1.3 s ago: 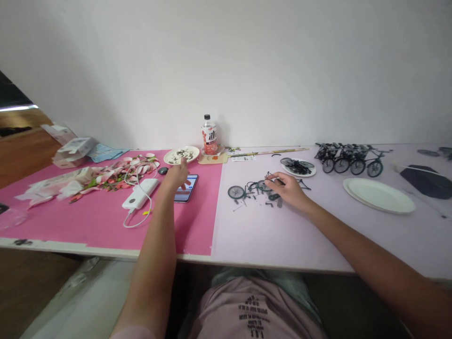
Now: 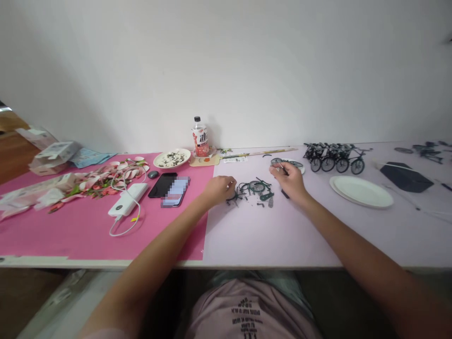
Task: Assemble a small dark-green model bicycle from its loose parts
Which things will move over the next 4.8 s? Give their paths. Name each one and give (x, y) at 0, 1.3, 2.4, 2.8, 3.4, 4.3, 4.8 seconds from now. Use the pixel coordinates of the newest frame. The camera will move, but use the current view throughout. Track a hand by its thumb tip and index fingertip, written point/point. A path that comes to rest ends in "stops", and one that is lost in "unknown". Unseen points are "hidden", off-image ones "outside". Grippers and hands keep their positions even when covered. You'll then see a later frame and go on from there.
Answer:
dark-green model bicycle frame: (258, 187) (258, 187) (258, 187) (254, 182) (281, 180) (279, 173) (258, 177)
small black screwdriver: (282, 169) (281, 181) (276, 180) (270, 181) (278, 176) (288, 171) (277, 174)
left hand: (235, 184)/(234, 189) (240, 185)/(238, 190) (240, 187)/(240, 189) (248, 179)/(247, 187) (245, 183)/(246, 189) (242, 184)/(246, 185) (242, 183)/(247, 184)
right hand: (270, 168)/(273, 170) (273, 185)/(276, 186) (267, 182)/(266, 184) (257, 182)/(256, 181) (280, 170)/(277, 173) (279, 172)/(283, 175) (265, 172)/(267, 176)

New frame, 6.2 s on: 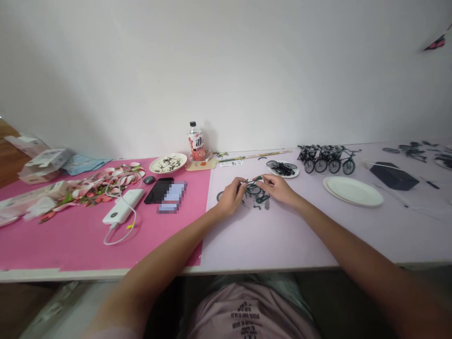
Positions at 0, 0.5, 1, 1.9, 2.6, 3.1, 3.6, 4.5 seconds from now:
dark-green model bicycle frame: (251, 181) (236, 171) (234, 173) (248, 180) stops
small black screwdriver: (268, 182) (277, 181) (274, 181) (264, 184) (265, 184) (264, 186) (262, 189) (270, 179)
left hand: (245, 184)/(246, 185) (229, 170)/(230, 175) (233, 172)/(231, 177) (246, 191)/(246, 189) (246, 192)/(245, 190) (246, 193)/(245, 190) (252, 191)/(244, 193) (246, 185)/(240, 190)
right hand: (255, 182)/(256, 184) (267, 186)/(272, 186) (265, 184)/(269, 185) (252, 185)/(254, 186) (251, 188)/(251, 188) (250, 190)/(249, 189) (249, 191)/(246, 191) (256, 183)/(263, 180)

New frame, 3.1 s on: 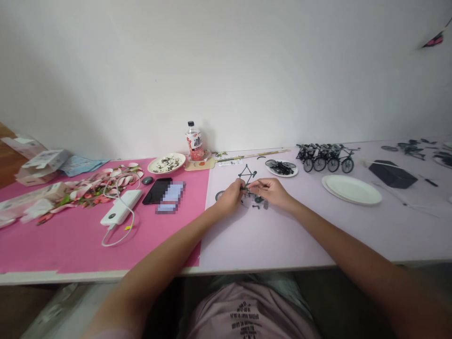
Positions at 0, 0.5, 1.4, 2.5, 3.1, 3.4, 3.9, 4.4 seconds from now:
dark-green model bicycle frame: (246, 176) (247, 178) (244, 179) (240, 172) (243, 174) (243, 174) (244, 176) (249, 185)
small black screwdriver: (263, 186) (260, 188) (268, 178) (260, 186) (256, 191) (256, 193) (262, 184) (265, 182)
right hand: (248, 189)/(248, 189) (247, 191)/(245, 191) (255, 182)/(262, 179) (246, 186)/(255, 190) (243, 194)/(250, 195) (241, 197)/(249, 198) (250, 184)/(250, 185) (253, 184)/(249, 184)

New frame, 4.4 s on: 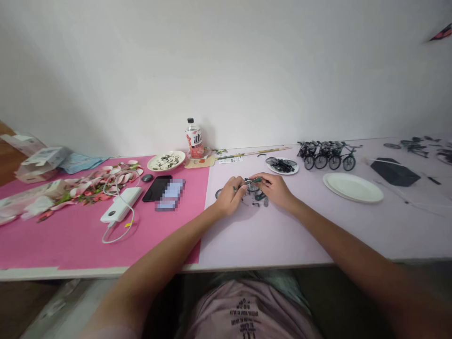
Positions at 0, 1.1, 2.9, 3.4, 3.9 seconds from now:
left hand: (245, 185)/(242, 192) (243, 176)/(235, 177) unknown
right hand: (253, 182)/(249, 182) (251, 182)/(268, 188) (248, 185)/(264, 192) (249, 185)/(254, 190) (256, 176)/(254, 172)

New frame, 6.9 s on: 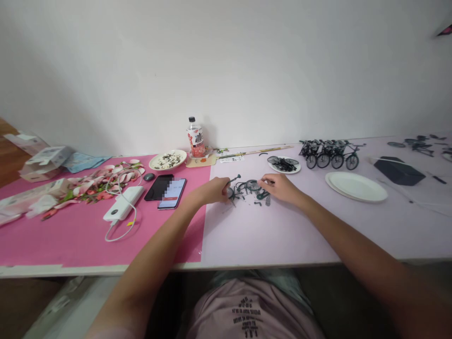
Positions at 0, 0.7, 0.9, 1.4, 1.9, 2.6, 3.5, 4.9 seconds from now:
dark-green model bicycle frame: (232, 181) (237, 166) (239, 166) (237, 167) (249, 174) (248, 184) (249, 188) (249, 188)
small black screwdriver: (268, 182) (259, 189) (259, 189) (260, 186) (268, 181) (266, 185) (263, 188) (262, 187)
left hand: (226, 202)/(224, 192) (249, 186)/(232, 180) (252, 187)/(233, 181) (246, 178)/(235, 182) (248, 184)/(249, 187) (250, 185)/(251, 193) (255, 190)/(248, 197) (243, 183)/(236, 194)
right hand: (257, 182)/(261, 188) (247, 189)/(246, 195) (250, 186)/(249, 197) (248, 187)/(250, 193) (256, 180)/(250, 177) (254, 183)/(246, 182) (257, 186)/(246, 187) (250, 191)/(247, 190)

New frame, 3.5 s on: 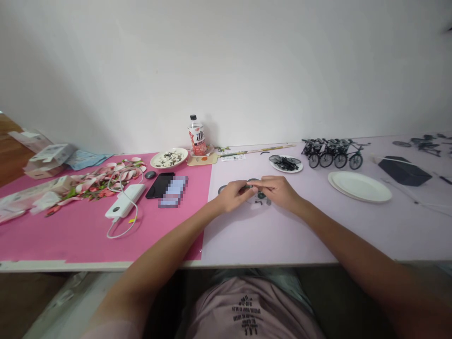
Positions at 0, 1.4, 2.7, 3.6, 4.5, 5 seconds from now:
left hand: (256, 189)/(249, 196) (244, 182)/(237, 193) (247, 190)/(245, 181) (240, 178)/(245, 175) (251, 180)/(248, 182) (250, 177)/(249, 176)

